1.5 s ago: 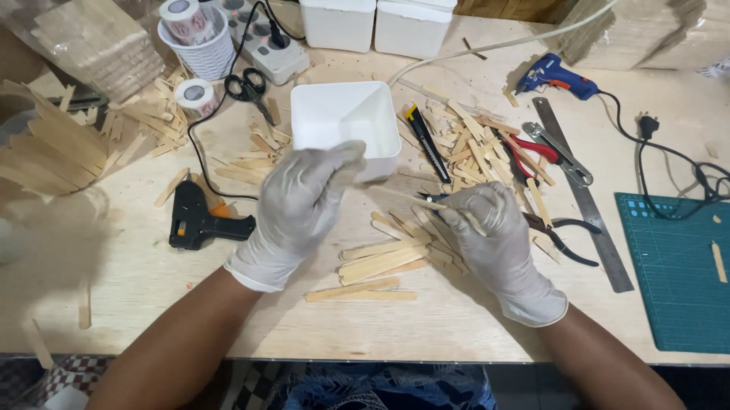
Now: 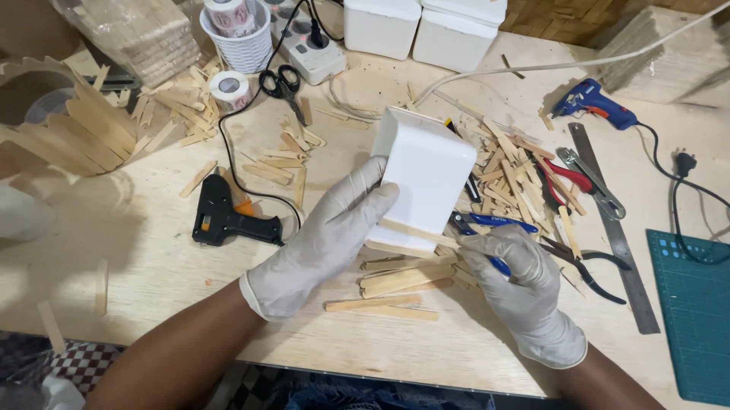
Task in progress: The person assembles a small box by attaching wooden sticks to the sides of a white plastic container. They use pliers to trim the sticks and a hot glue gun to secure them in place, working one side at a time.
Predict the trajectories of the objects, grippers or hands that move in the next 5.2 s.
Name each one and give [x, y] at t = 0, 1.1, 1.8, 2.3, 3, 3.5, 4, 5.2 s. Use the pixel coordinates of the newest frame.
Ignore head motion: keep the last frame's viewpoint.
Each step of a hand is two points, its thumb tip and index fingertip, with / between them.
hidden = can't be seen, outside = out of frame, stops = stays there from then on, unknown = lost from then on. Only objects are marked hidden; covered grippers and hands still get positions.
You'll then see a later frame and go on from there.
wooden craft stick: [422, 235] [431, 230] [426, 236] [430, 239] [427, 247] [423, 250] [425, 254] [433, 247]
left hand: [393, 190]/[412, 159] [398, 217]/[432, 190] [401, 208]/[428, 194] [406, 248]/[435, 197] [407, 235]/[416, 242] [398, 251]/[412, 242] [410, 242]/[427, 236] [414, 246]/[423, 224]
right hand: [465, 245]/[466, 238] [469, 236]/[475, 233] [472, 242]/[475, 246] [473, 240]/[478, 242] [466, 242]/[471, 248] [468, 243]/[472, 252] [469, 246]/[471, 256] [461, 250]/[471, 237]

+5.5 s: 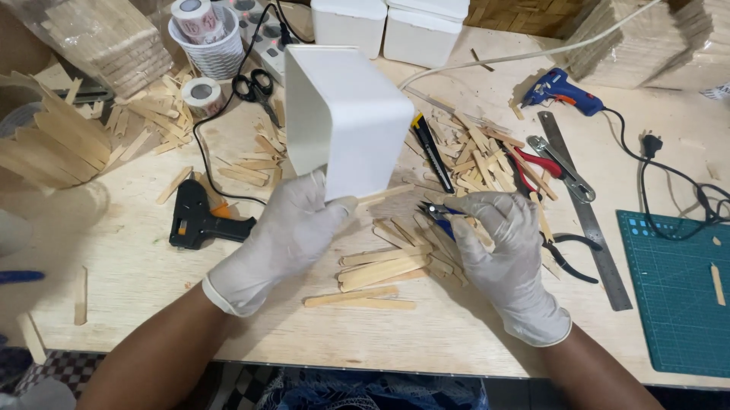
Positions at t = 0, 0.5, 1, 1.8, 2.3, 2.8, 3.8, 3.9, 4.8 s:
white plastic container: [346, 123] [320, 115] [322, 118] [342, 132] [364, 148] [368, 155] [328, 130] [328, 129] [339, 132]
wooden craft stick: [379, 197] [356, 172] [371, 166] [390, 173] [414, 186] [415, 201] [396, 165] [395, 165] [411, 181]
blue-handled cutting pliers: [446, 216] [446, 216] [446, 216] [465, 196] [500, 192] [497, 178] [430, 206] [428, 204] [429, 212]
left hand: [348, 206]/[365, 188] [332, 173]/[335, 143] [347, 174]/[337, 137] [361, 184]/[355, 147] [380, 200]/[376, 165] [380, 205]/[379, 167] [355, 190]/[349, 148] [355, 189]/[349, 149] [382, 198]/[367, 166]
right hand: [455, 217]/[460, 206] [451, 258]/[480, 182] [462, 264]/[478, 202] [492, 212]/[448, 192] [458, 221]/[453, 192] [483, 171]/[450, 154] [433, 219]/[418, 206] [432, 216]/[415, 211] [428, 216]/[422, 205]

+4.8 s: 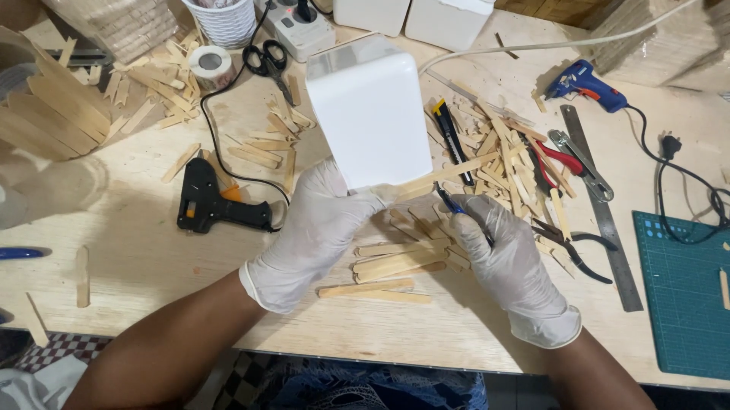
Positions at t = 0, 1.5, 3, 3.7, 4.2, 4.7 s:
white plastic container: [368, 116] [375, 128] [406, 147] [378, 131] [383, 117] [383, 117]
wooden craft stick: [443, 174] [429, 178] [404, 214] [520, 132] [498, 184] [474, 240]
blue-handled cutting pliers: [453, 206] [461, 209] [447, 209] [529, 175] [529, 201] [503, 226]
left hand: [411, 190]/[396, 155] [371, 145]/[387, 141] [398, 178]/[410, 157] [360, 198]/[367, 187] [450, 158]/[502, 134] [470, 245]/[462, 241]
right hand: [455, 211]/[445, 199] [453, 210]/[458, 208] [425, 230]/[432, 200] [507, 176]/[508, 175] [501, 210]/[495, 196] [495, 231]/[486, 207]

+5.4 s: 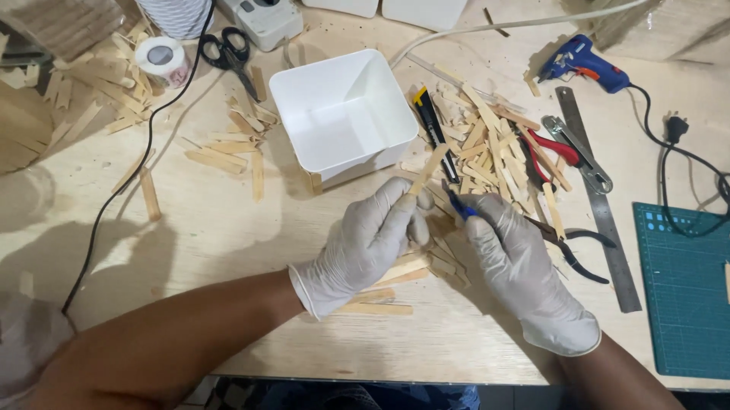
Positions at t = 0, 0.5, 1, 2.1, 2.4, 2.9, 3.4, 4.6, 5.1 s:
wooden craft stick: [422, 179] [419, 176] [418, 178] [424, 180] [423, 179] [423, 179] [422, 181] [439, 196] [429, 202]
blue-handled cutting pliers: [461, 205] [454, 212] [447, 215] [448, 220] [448, 220] [447, 219] [447, 219] [457, 238] [449, 237]
left hand: [415, 197]/[427, 219] [410, 198]/[422, 217] [408, 199]/[426, 212] [409, 201]/[424, 218] [411, 200]/[426, 217] [409, 202]/[420, 223] [412, 204]/[421, 224] [434, 230]/[433, 228] [476, 277]/[456, 236]
right hand: [472, 216]/[459, 206] [454, 225]/[455, 226] [455, 230]/[450, 244] [447, 221]/[436, 213] [446, 220]/[439, 216] [446, 223]/[439, 216] [443, 223]/[438, 204] [454, 242]/[448, 225] [447, 253]/[439, 212]

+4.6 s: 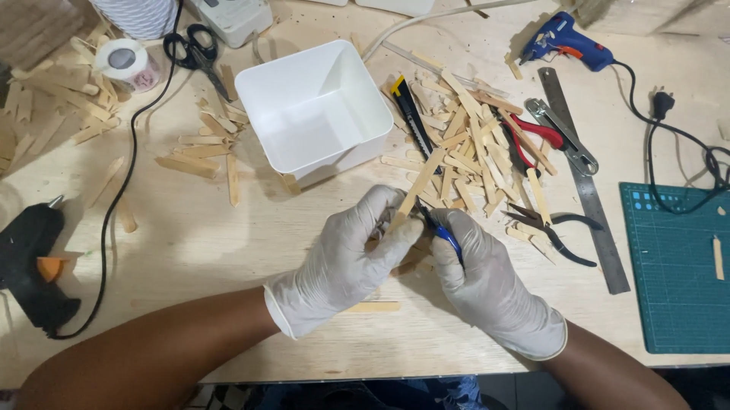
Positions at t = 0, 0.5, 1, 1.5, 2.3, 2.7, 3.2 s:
wooden craft stick: [416, 190] [407, 197] [395, 196] [403, 186] [408, 179] stops
blue-handled cutting pliers: [440, 230] [431, 231] [422, 226] [427, 219] [432, 222] [428, 225] [432, 229]
left hand: [413, 226]/[413, 223] [457, 271]/[437, 229] [441, 248]/[432, 231] [440, 240]/[426, 221] [406, 210]/[408, 218] [406, 213]/[407, 222] [411, 219]/[409, 228]
right hand: [437, 235]/[431, 218] [429, 247]/[421, 205] [423, 231]/[421, 218] [434, 230]/[429, 212] [430, 231]/[431, 228] [425, 224]/[426, 204] [426, 234]/[420, 220]

